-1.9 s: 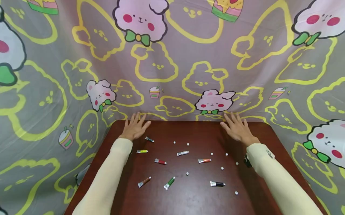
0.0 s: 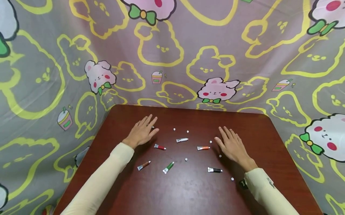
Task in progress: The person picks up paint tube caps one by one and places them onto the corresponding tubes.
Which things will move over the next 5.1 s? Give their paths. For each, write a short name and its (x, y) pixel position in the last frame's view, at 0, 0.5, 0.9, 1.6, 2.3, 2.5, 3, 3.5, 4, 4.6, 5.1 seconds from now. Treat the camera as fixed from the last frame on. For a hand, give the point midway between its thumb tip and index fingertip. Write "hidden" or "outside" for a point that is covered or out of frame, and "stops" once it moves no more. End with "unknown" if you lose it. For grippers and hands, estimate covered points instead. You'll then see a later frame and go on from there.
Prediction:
red paint tube: (160, 147) (160, 147) (160, 147) (160, 147) (162, 147) (161, 148) (165, 148) (171, 150) (178, 153) (185, 156) (188, 159)
small white tube cap: (220, 156) (220, 156) (220, 156) (220, 156) hidden hidden hidden hidden (204, 160) (200, 161) (198, 162)
left hand: (157, 124) (158, 129) (161, 136) (163, 144) (161, 148) (161, 148) (164, 149) (172, 151) (178, 154) (185, 158) (188, 160)
right hand: (218, 133) (215, 140) (215, 145) (216, 153) (219, 157) (219, 157) (216, 156) (211, 158) (203, 161) (200, 163) (197, 164)

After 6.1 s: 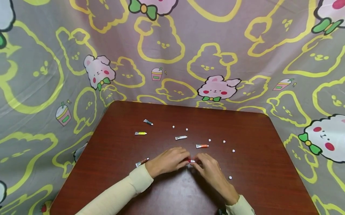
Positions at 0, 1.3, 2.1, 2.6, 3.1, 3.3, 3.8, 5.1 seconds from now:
red paint tube: (189, 161) (190, 160) (191, 160) (192, 160) (192, 160) (193, 160) (191, 160) (168, 146)
small white tube cap: (193, 161) (194, 161) (194, 161) (195, 161) (196, 161) (195, 161) (194, 160) (172, 146)
left hand: (189, 162) (191, 162) (192, 162) (193, 162) (193, 162) (194, 162) (192, 162) (169, 148)
right hand: (193, 163) (194, 162) (194, 161) (195, 163) (196, 163) (196, 163) (196, 162) (221, 166)

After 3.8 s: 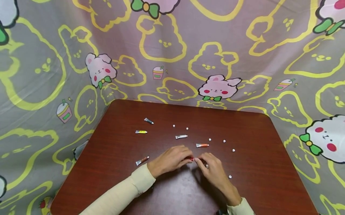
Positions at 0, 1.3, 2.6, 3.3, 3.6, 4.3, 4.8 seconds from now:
red paint tube: (191, 159) (168, 145) stops
green paint tube: hidden (167, 163) (170, 161) (175, 161) (179, 160) (186, 162) (187, 164)
small white tube cap: (195, 159) (172, 146) stops
small white tube cap: (230, 176) hidden hidden hidden hidden (209, 168) (205, 168)
left hand: (192, 161) (169, 147) (170, 163) (176, 162) (181, 162) (187, 164) (189, 167)
right hand: (196, 161) (221, 166) (230, 176) (226, 168) (219, 166) (207, 170) (203, 169)

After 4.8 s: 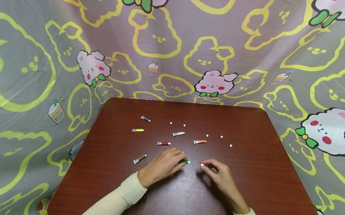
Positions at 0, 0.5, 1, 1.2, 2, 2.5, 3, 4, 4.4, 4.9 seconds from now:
green paint tube: (185, 162) (185, 164) (187, 166) (187, 167) (189, 168) (189, 167) (190, 163) (190, 161) stops
small white tube cap: (202, 165) (197, 166) (193, 167) (192, 167) (193, 167) (194, 168) (194, 164) (195, 162) stops
left hand: (186, 165) (187, 167) (188, 169) (188, 169) (191, 170) (191, 169) (192, 166) stops
right hand: (201, 166) (197, 168) (193, 169) (192, 169) (194, 168) (194, 169) (195, 165) stops

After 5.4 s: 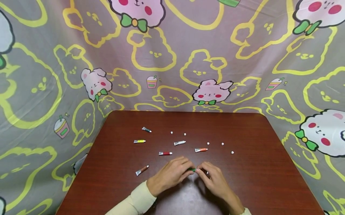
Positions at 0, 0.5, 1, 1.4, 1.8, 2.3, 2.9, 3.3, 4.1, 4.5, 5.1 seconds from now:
green paint tube: (192, 170) (191, 170) (185, 172) (183, 174) (182, 175) (182, 174) hidden hidden (175, 172) stops
small white tube cap: (196, 170) (194, 170) (189, 172) (186, 174) (185, 175) (185, 175) hidden hidden hidden hidden hidden
left hand: (194, 172) (192, 172) (186, 174) (183, 175) (182, 176) (182, 176) (187, 173) (195, 172) (209, 172) stops
right hand: (196, 172) (201, 166) (208, 164) (213, 164) (220, 162) (229, 158) (234, 153) (233, 152) (230, 153) stops

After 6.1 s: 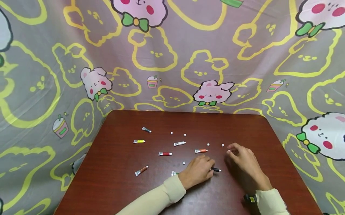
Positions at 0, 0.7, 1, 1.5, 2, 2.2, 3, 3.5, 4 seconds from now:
black paint tube: (216, 170) (213, 167) (209, 167) (205, 164) (206, 164) (206, 164) (206, 165) (206, 163) (206, 161)
small white tube cap: hidden (225, 154) (222, 157) (218, 162) (216, 166) (214, 167) (211, 165) (211, 163) (211, 161)
left hand: (212, 170) (208, 167) (205, 167) (202, 164) (202, 164) stops
right hand: (228, 151) (224, 155) (221, 158) (217, 163) (214, 168) (213, 169) (210, 167) (211, 165) (211, 163)

